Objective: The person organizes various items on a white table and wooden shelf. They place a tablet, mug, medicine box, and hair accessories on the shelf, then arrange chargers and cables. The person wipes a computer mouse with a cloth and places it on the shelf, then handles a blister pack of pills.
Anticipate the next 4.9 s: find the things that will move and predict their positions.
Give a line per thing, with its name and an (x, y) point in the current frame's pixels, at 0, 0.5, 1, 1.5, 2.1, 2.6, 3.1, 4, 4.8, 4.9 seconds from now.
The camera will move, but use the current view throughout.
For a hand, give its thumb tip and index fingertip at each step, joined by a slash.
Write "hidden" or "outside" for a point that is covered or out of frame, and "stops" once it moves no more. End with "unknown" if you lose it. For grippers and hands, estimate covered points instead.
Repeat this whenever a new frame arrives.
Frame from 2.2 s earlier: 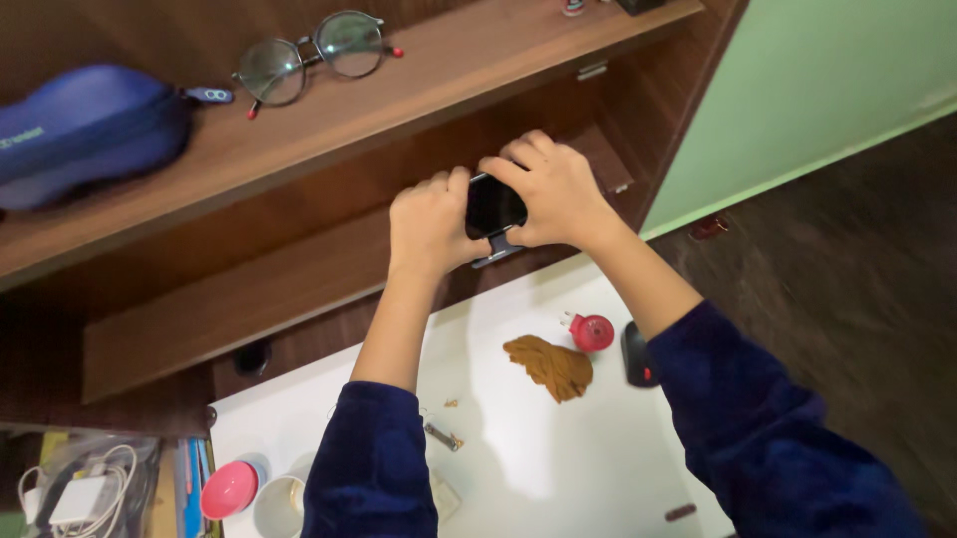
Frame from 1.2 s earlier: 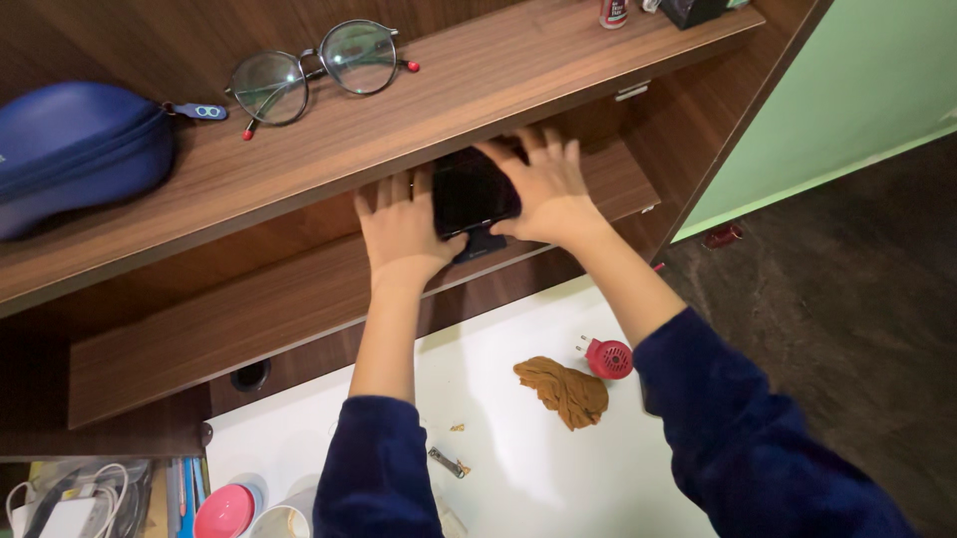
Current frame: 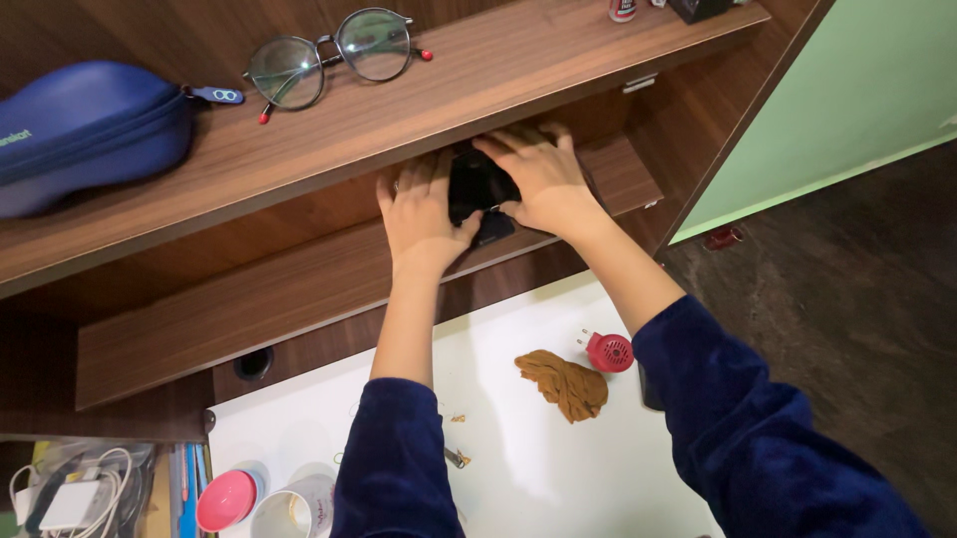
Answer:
black smartphone on a stand: (480, 187) (475, 180) (459, 191) (445, 185) stops
white mug with pink flowers: (290, 510) (290, 510) (290, 510) (290, 510) (290, 510) outside outside (172, 509) (101, 328) (100, 330)
left hand: (478, 216)/(446, 148) (472, 221)/(440, 151) (467, 237)/(423, 180) (374, 501)/(336, 480) outside outside outside outside (104, 391)/(78, 376) (106, 391)/(76, 377)
right hand: (507, 212)/(481, 141) (501, 209)/(473, 142) (497, 221)/(480, 149) (369, 461)/(355, 456) outside outside outside outside/(116, 498) (96, 394)/(94, 303) (104, 389)/(101, 301)

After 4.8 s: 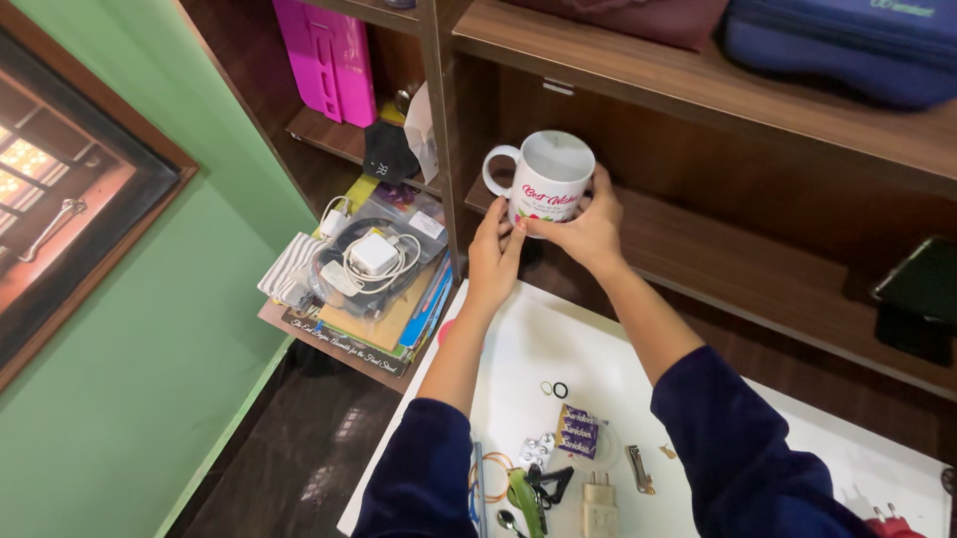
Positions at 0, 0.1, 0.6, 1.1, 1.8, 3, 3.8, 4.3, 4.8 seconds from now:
white mug with pink flowers: (550, 181) (548, 181) (542, 170) (547, 159) (533, 166) stops
plain black computer mouse: hidden hidden hidden hidden hidden (437, 465) (507, 419) (532, 391) (480, 424)
left hand: (522, 223)/(504, 197) (523, 224)/(508, 198) (520, 230)/(508, 203) (529, 251)/(511, 205) (517, 289)/(495, 240) (445, 488)/(422, 446) (530, 430)/(484, 398) (539, 412)/(511, 365) (487, 443)/(462, 406)
right hand: (528, 223)/(576, 164) (527, 222)/(574, 165) (516, 209)/(570, 168) (517, 203)/(574, 162) (543, 211)/(610, 168) (455, 479)/(436, 438) (535, 416)/(532, 372) (534, 410)/(555, 348) (551, 424)/(558, 383)

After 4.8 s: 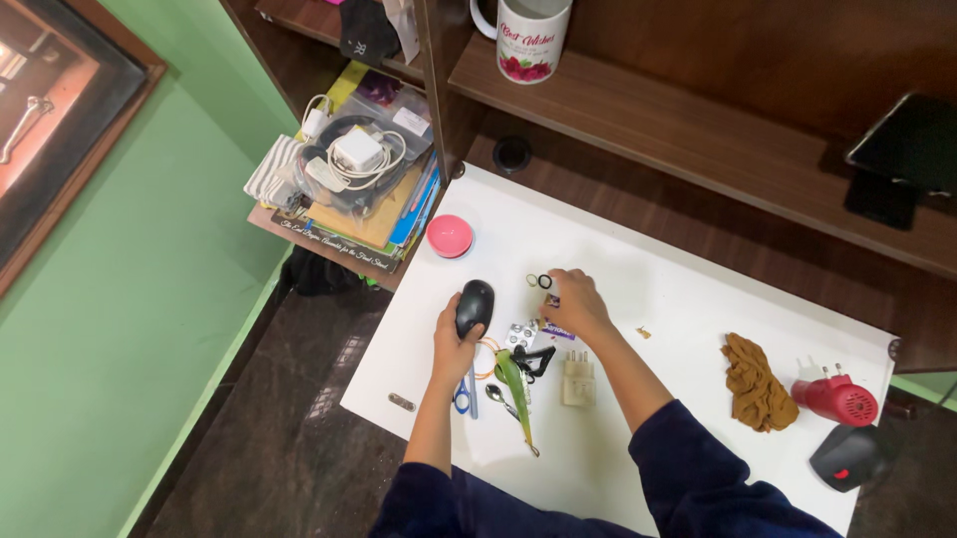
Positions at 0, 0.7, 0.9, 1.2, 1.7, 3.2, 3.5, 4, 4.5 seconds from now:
purple Saridon pill strip: (556, 318) (544, 308) (551, 300) (557, 296) (596, 286) outside outside outside outside
left hand: (481, 327)/(457, 293) (493, 318)/(462, 289) (528, 304)/(529, 286) (536, 298)/(539, 285) (556, 297)/(568, 285) outside outside outside outside
right hand: (541, 309)/(550, 272) (548, 304)/(548, 277) (556, 298)/(550, 268) (598, 307)/(587, 276) (620, 293)/(612, 277) outside outside outside outside

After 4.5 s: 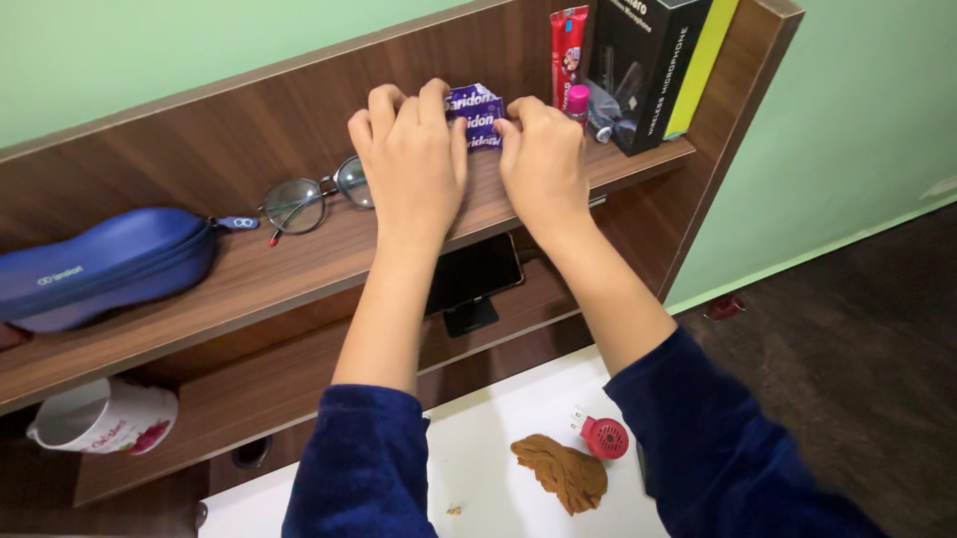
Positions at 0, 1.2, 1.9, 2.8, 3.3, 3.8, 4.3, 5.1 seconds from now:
purple Saridon pill strip: (473, 118) (488, 104) (482, 110) hidden hidden hidden (376, 221) (376, 221)
left hand: (462, 119)/(444, 84) (474, 147)/(466, 132) (464, 152)/(465, 131) outside outside outside outside outside
right hand: (503, 119)/(511, 110) (513, 119)/(510, 96) (509, 118)/(508, 101) outside outside/(387, 533) outside outside outside

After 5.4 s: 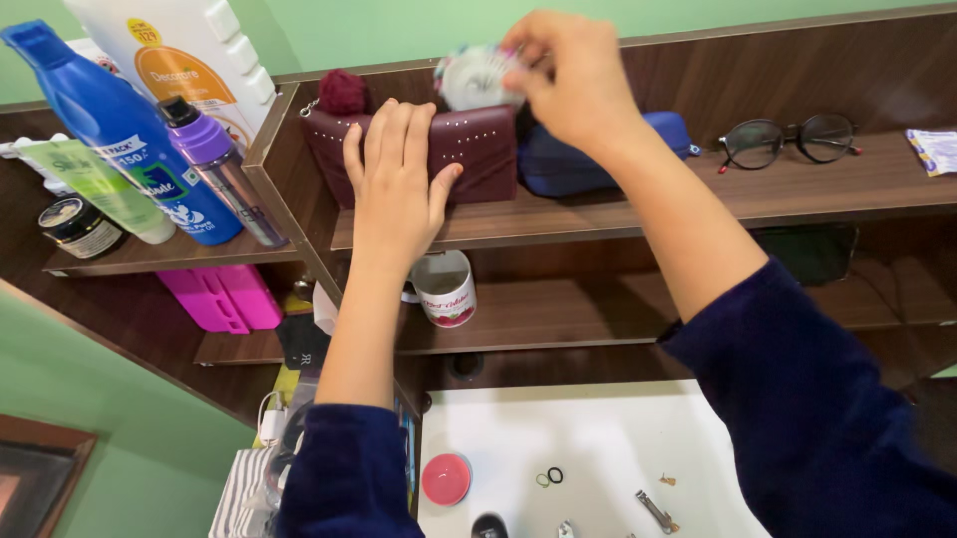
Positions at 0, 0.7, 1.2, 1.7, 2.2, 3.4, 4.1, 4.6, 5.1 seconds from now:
plain black computer mouse: (489, 528) (489, 528) (489, 528) outside (477, 523) (508, 517) stops
black triangular hair claw clip: outside outside outside outside outside outside (668, 537) (628, 487) (577, 369)
left hand: (459, 169)/(426, 107) (441, 183)/(403, 119) (465, 404)/(437, 363) outside outside outside outside/(647, 507) (605, 500)/(609, 475) (553, 456)/(549, 435)
right hand: (513, 73)/(514, 42) (534, 155)/(536, 146) (512, 401)/(510, 392) outside/(481, 513) outside/(480, 495) outside outside/(672, 510) (669, 498)/(640, 474) (587, 358)/(577, 339)

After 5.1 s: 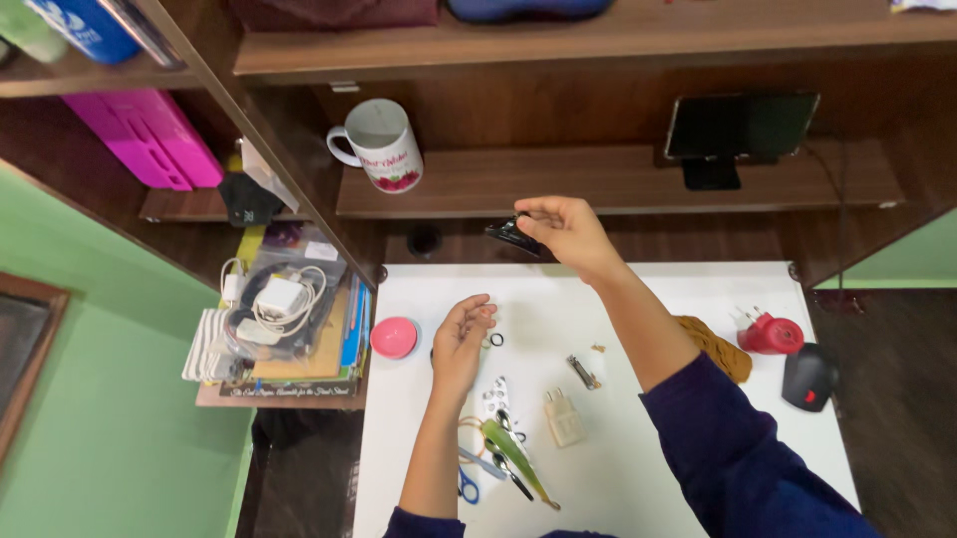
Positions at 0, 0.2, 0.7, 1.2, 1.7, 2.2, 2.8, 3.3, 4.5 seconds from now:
black triangular hair claw clip: (516, 236) (487, 226) (445, 256) (377, 265) (134, 166) (73, 85) (80, 69) (65, 62) (71, 58)
left hand: (486, 315)/(487, 299) (473, 303)/(473, 286) (428, 301)/(438, 289) (383, 300)/(400, 286) (156, 221)/(199, 207) (68, 135)/(101, 112) (59, 125)/(102, 105) (55, 122)/(96, 106) (83, 84)/(114, 95)
right hand: (524, 224)/(519, 208) (498, 214)/(493, 201) (461, 265)/(453, 242) (406, 275)/(389, 247) (161, 213)/(123, 183) (76, 125)/(62, 99) (77, 122)/(69, 86) (64, 131)/(49, 97) (77, 103)/(41, 77)

